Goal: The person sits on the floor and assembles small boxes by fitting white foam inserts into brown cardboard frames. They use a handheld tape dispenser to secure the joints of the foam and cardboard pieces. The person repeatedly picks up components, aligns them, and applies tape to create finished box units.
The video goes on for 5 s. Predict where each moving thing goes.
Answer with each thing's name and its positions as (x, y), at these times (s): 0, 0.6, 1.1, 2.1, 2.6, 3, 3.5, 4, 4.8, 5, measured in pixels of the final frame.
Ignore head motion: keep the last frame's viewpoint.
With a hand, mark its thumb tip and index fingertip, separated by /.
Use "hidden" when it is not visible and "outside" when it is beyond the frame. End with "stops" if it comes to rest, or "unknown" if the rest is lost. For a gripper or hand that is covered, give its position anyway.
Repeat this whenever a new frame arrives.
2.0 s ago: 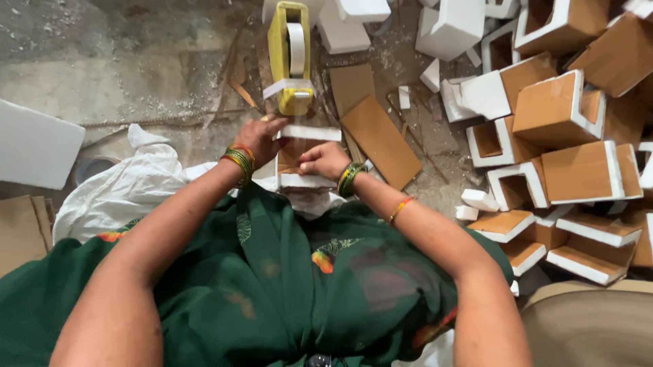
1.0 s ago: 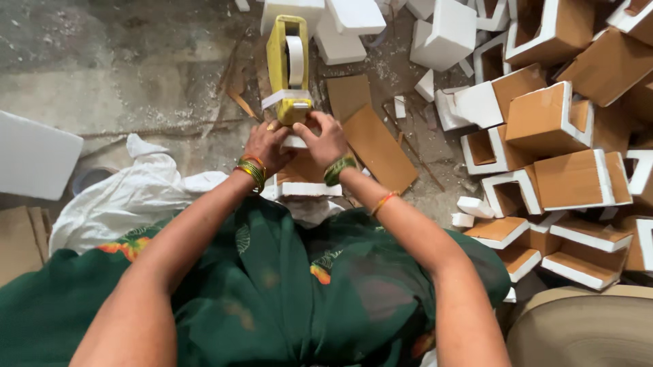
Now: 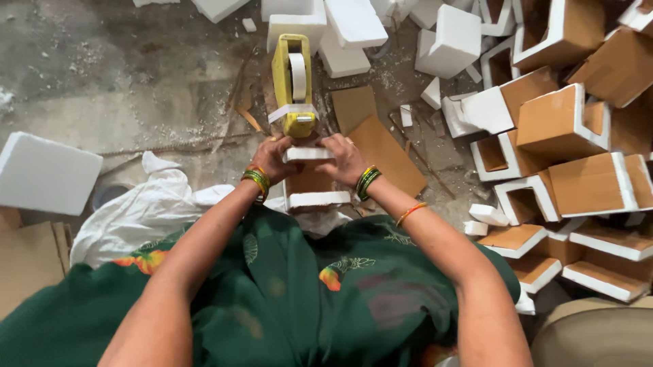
cardboard-covered U-shaped foam unit: (311, 178) (304, 167) (301, 160) (301, 168) (314, 186) (309, 187) (316, 245) (321, 243) (317, 219) (318, 223)
left hand: (301, 165)/(295, 145) (295, 192)/(286, 181) (295, 186)/(283, 180) (299, 191)/(291, 187) (299, 207)/(279, 183) (293, 211)/(277, 187) (297, 223)/(317, 209) (302, 219)/(330, 233) (292, 202)/(317, 194) (292, 202)/(317, 195)
right hand: (327, 155)/(322, 144) (310, 102)/(313, 100) (309, 207)/(310, 207) (340, 158)/(337, 152) (333, 143)/(325, 142) (301, 149)/(301, 152) (353, 215)/(325, 190) (339, 171)/(336, 176) (360, 177)/(346, 169) (358, 196)/(347, 192)

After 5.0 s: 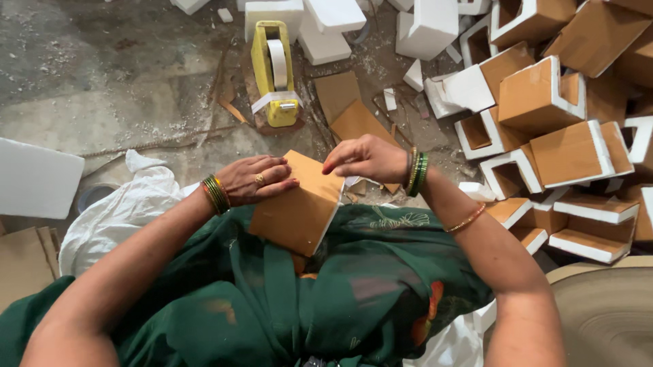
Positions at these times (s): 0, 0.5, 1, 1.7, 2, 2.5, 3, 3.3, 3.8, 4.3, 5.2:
cardboard-covered U-shaped foam unit: (300, 206) (291, 206) (294, 187) hidden hidden hidden hidden hidden hidden hidden hidden
white U-shaped foam insert: (330, 26) (330, 26) (330, 26) (330, 26) (330, 26) (330, 26) (330, 26) (330, 26) (324, 18) (389, 78) (301, 182)
long brown cardboard strip: hidden hidden hidden hidden (33, 273) (76, 134) (170, 124) (254, 149) (270, 174) (298, 178) (347, 157)
left hand: (273, 187)/(297, 178) (270, 180)/(288, 170) (281, 176)/(282, 144) (63, 216)/(3, 203) (66, 231)/outside (131, 134)/(134, 71) (167, 112)/(161, 60) (153, 127)/(144, 88) (218, 190)/(217, 180) (238, 195)/(250, 182) (271, 214)/(275, 206)
right hand: (337, 176)/(327, 173) (328, 191)/(323, 186) (342, 201)/(317, 135) (386, 114)/(394, 90) (400, 89)/(405, 62) (372, 144)/(366, 121) (361, 141)/(351, 139) (348, 169)/(338, 162) (345, 62)/(341, 47) (412, 92)/(439, 43) (323, 178)/(329, 140)

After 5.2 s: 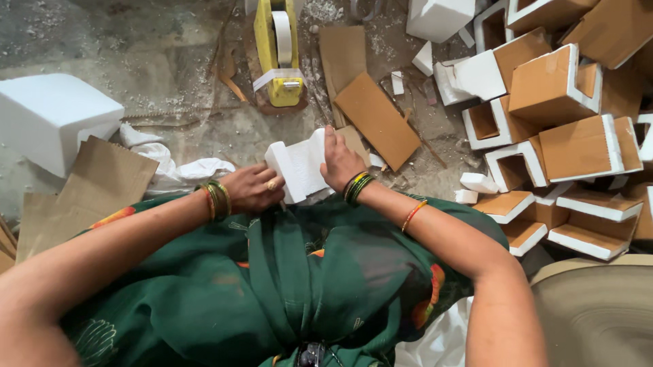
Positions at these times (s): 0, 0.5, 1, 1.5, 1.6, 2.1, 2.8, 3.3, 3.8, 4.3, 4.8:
white U-shaped foam insert: (301, 168) (304, 164) (304, 160) (295, 162) (303, 157) (295, 160) (296, 159) (291, 164) (289, 144) (289, 163) (285, 155)
long brown cardboard strip: (350, 145) (350, 142) (278, 190) (340, 137) (281, 196) (337, 137) (273, 194) (335, 142) (325, 111) (324, 131) (295, 116)
left hand: (269, 199)/(274, 191) (273, 186)/(284, 179) (254, 197)/(262, 191) (264, 192)/(269, 187) (261, 195)/(266, 192) (267, 184)/(269, 179) (252, 196)/(261, 190) (264, 187)/(276, 178) (270, 178)/(284, 168) (263, 200)/(277, 192) (268, 190)/(280, 183)
right hand: (324, 165)/(332, 126) (325, 160)/(329, 123) (329, 153)/(333, 117) (323, 154)/(323, 120) (330, 148)/(331, 113) (318, 157)/(318, 122) (328, 151)/(326, 115) (317, 158)/(312, 126) (305, 140)/(309, 107) (331, 124)/(343, 106) (305, 115)/(307, 110)

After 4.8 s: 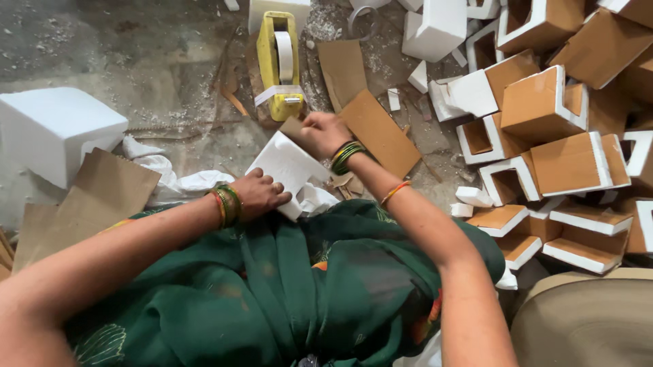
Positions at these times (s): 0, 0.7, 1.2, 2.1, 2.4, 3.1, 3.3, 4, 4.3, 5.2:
white U-shaped foam insert: (287, 171) (274, 154) (274, 143) (266, 164) (266, 163) (279, 156) (275, 152) (276, 149) (279, 148) (287, 147)
long brown cardboard strip: (296, 133) (278, 188) (276, 178) (265, 113) (265, 116) (276, 192) (272, 186) (272, 181) (273, 181) (283, 182)
short brown cardboard piece: (382, 133) (382, 133) (382, 133) (382, 133) (382, 133) (382, 133) (382, 133) (382, 133) (367, 133) (392, 110)
left hand: (270, 205)/(282, 199) (267, 188)/(275, 173) (274, 179)/(278, 162) (255, 203)/(268, 183) (257, 199)/(269, 181) (271, 174)/(266, 150) (262, 127)/(242, 108) (266, 120)/(264, 115) (267, 119)/(264, 113) (281, 134)/(268, 114)
right hand: (306, 131)/(307, 126) (286, 144)/(289, 121) (286, 177)/(294, 151) (288, 175)/(287, 163) (293, 157)/(298, 124) (290, 146)/(295, 130) (289, 146)/(295, 128) (346, 147)/(358, 117) (369, 163)/(387, 118) (371, 121)/(407, 88)

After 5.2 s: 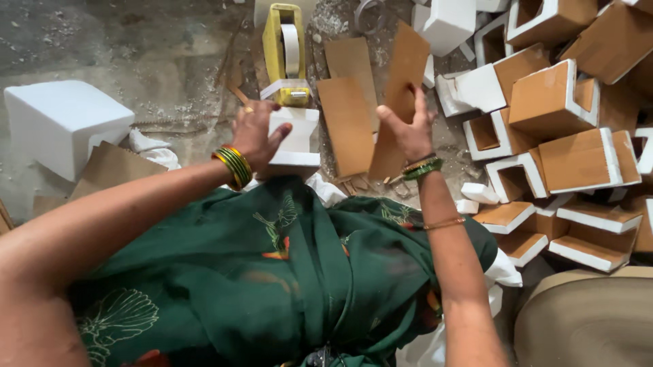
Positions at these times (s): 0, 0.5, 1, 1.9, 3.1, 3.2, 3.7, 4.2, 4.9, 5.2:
white U-shaped foam insert: (294, 138) hidden hidden (288, 148) (286, 148) (286, 140) (288, 151) (285, 145) stops
long brown cardboard strip: (289, 172) hidden hidden (288, 185) hidden hidden (288, 186) (283, 180) (277, 177) (277, 180)
short brown cardboard piece: (401, 97) (292, 127) (290, 142) (288, 153) (287, 146) (287, 137) (285, 151) stops
left hand: (287, 124)/(275, 105) (283, 125)/(281, 124) (269, 139)/(266, 136) (262, 145)/(245, 130) (269, 144)/(248, 129) (273, 142)/(247, 128) (276, 148)/(250, 121) (274, 118)/(273, 114) (285, 128)/(285, 114) (278, 131)/(288, 118)
right hand: (377, 112)/(414, 80) (283, 149)/(301, 120) (303, 141)/(311, 143) (298, 144)/(315, 136) (267, 160)/(298, 182) (267, 159)/(296, 180) (296, 133)/(315, 110) (295, 126)/(302, 113) (288, 126)/(296, 114) (292, 123)/(296, 116)

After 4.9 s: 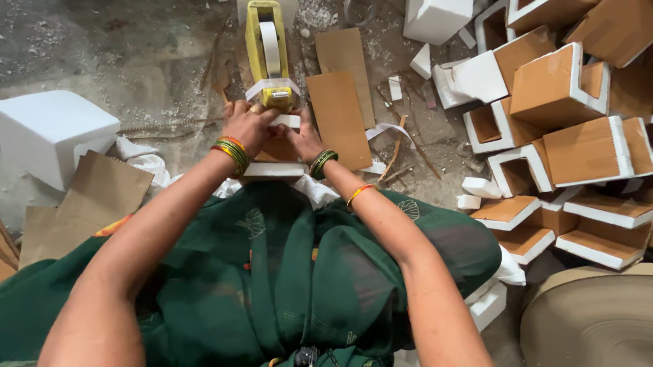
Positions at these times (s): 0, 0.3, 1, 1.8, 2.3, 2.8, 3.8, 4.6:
white U-shaped foam insert: (276, 146) (274, 150) (277, 148) (279, 159) (283, 157) (285, 153) (285, 155) (286, 159)
long brown cardboard strip: (271, 179) (271, 183) (275, 184) (277, 195) (281, 193) (285, 191) (285, 189) (278, 194)
short brown cardboard piece: (276, 150) (276, 153) (284, 148) (284, 162) (287, 159) (290, 154) (284, 155) (275, 166)
left hand: (276, 131)/(276, 116) (270, 134)/(280, 119) (273, 136)/(282, 117) (278, 147)/(270, 125) (282, 147)/(268, 125) (283, 144)/(269, 117) (266, 139)/(264, 120) (274, 142)/(271, 122)
right hand: (281, 127)/(290, 114) (285, 124)/(289, 116) (288, 96)/(290, 93) (294, 163)/(296, 149) (287, 118)/(290, 116) (300, 136)/(294, 123) (287, 83)/(289, 85) (276, 154)/(281, 148)

